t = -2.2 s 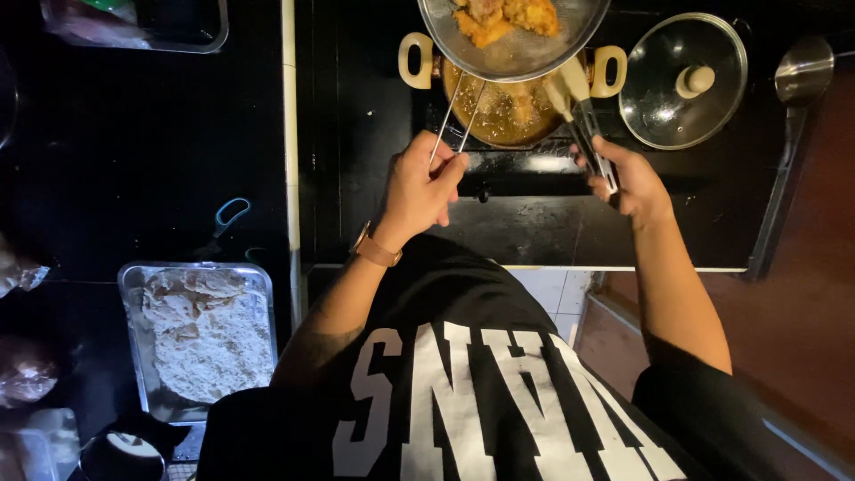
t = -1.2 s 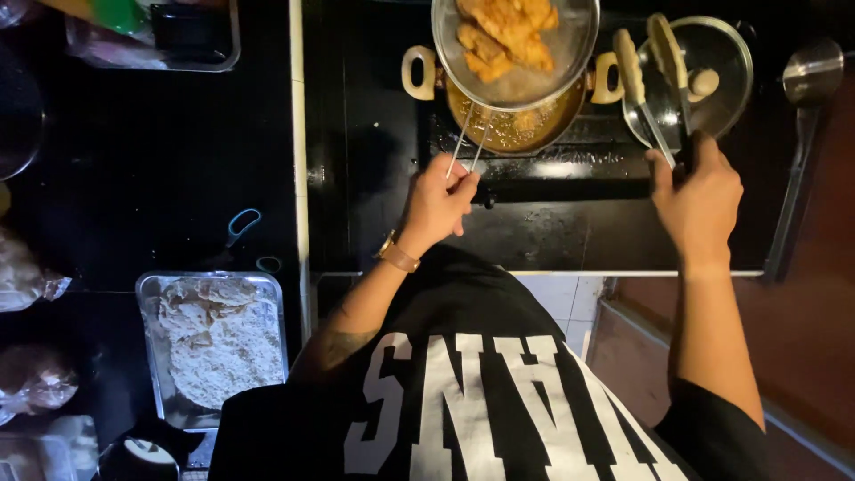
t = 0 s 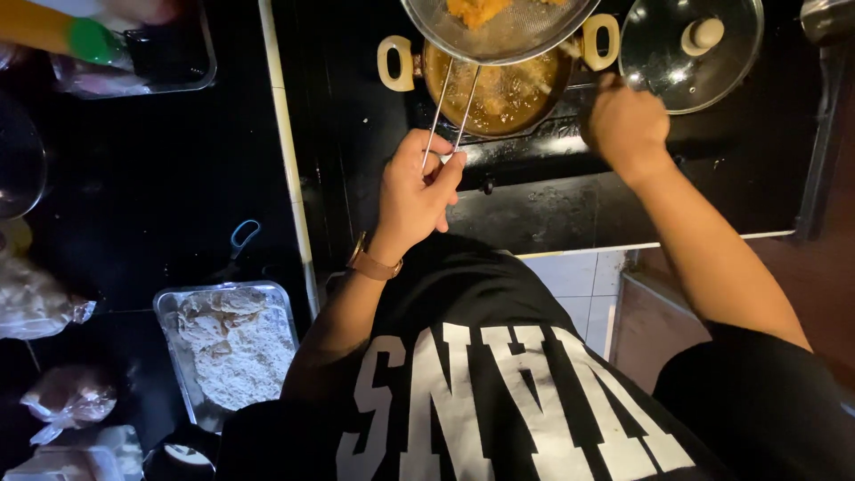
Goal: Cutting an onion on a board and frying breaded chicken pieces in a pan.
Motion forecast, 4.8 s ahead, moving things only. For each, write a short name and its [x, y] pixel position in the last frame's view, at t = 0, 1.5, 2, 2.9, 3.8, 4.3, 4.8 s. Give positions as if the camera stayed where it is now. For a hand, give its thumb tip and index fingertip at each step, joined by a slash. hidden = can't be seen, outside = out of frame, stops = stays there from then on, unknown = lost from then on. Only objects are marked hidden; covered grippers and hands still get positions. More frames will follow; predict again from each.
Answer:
metal mesh strainer with fried chicken: [497, 21] [479, 30] [481, 15] [478, 17] [470, 12] [480, 13] [483, 20]
kitchen tongs with cream tips: [590, 73] [573, 92] [535, 74] [586, 77] [562, 62] [538, 77] [538, 86]
left hand: [461, 163]/[448, 158] [443, 165]/[437, 158] [446, 161]/[434, 155] [441, 155]/[433, 149] [439, 157]/[426, 151] [443, 161]/[430, 154] [441, 166]/[433, 159]
right hand: [609, 90]/[621, 105] [593, 130]/[617, 110] [558, 80]/[570, 54] [594, 101]/[615, 109] [572, 84]/[600, 62] [578, 82]/[577, 46] [576, 108]/[580, 109]

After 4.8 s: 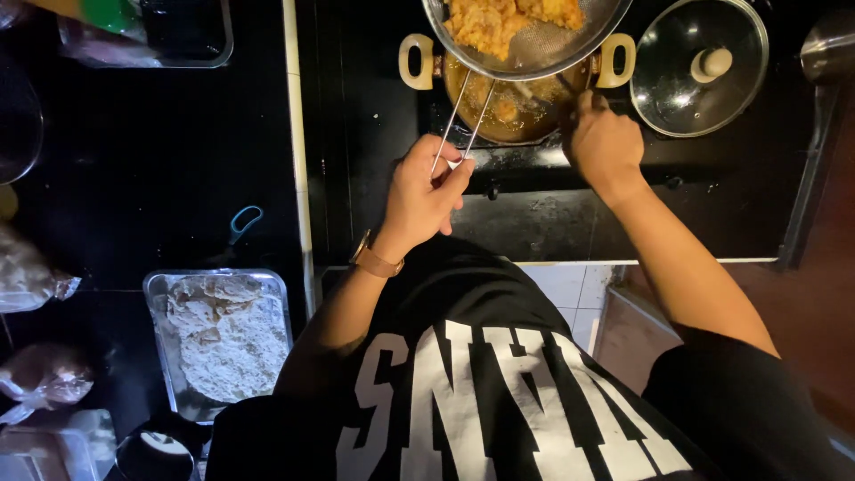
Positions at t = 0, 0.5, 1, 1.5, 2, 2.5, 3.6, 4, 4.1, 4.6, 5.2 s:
kitchen tongs with cream tips: [557, 99] [527, 121] [546, 128] [578, 120] [544, 127] [530, 118] [566, 113] [549, 98] [554, 96] [545, 121] [544, 110]
breaded chicken piece: [505, 107] [505, 107] [512, 113] [510, 107] [510, 107] [499, 99] [485, 103] stops
right hand: [593, 124]/[596, 125] [561, 153]/[556, 129] [588, 152]/[590, 159] [607, 136]/[623, 152] [588, 158]/[585, 138] [562, 145]/[567, 144] [563, 146]/[577, 131] [573, 121]/[577, 96] [581, 124]/[584, 101] [550, 130]/[553, 144] [549, 132]/[570, 127]

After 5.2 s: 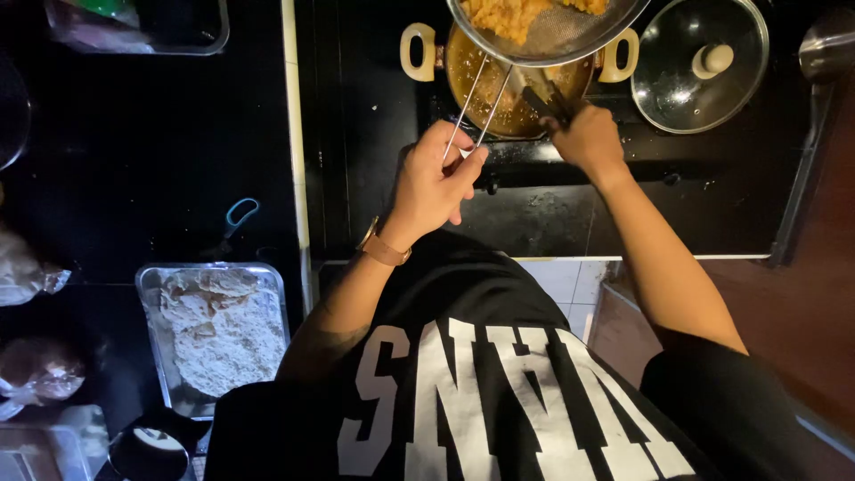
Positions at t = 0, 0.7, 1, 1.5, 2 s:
kitchen tongs with cream tips: [546, 103] [567, 90] [567, 77] [547, 85] [575, 116]
right hand: [551, 125]/[571, 120] [597, 104]/[605, 78] [577, 90]/[583, 55] [561, 108]/[570, 122] [588, 107]/[579, 148]

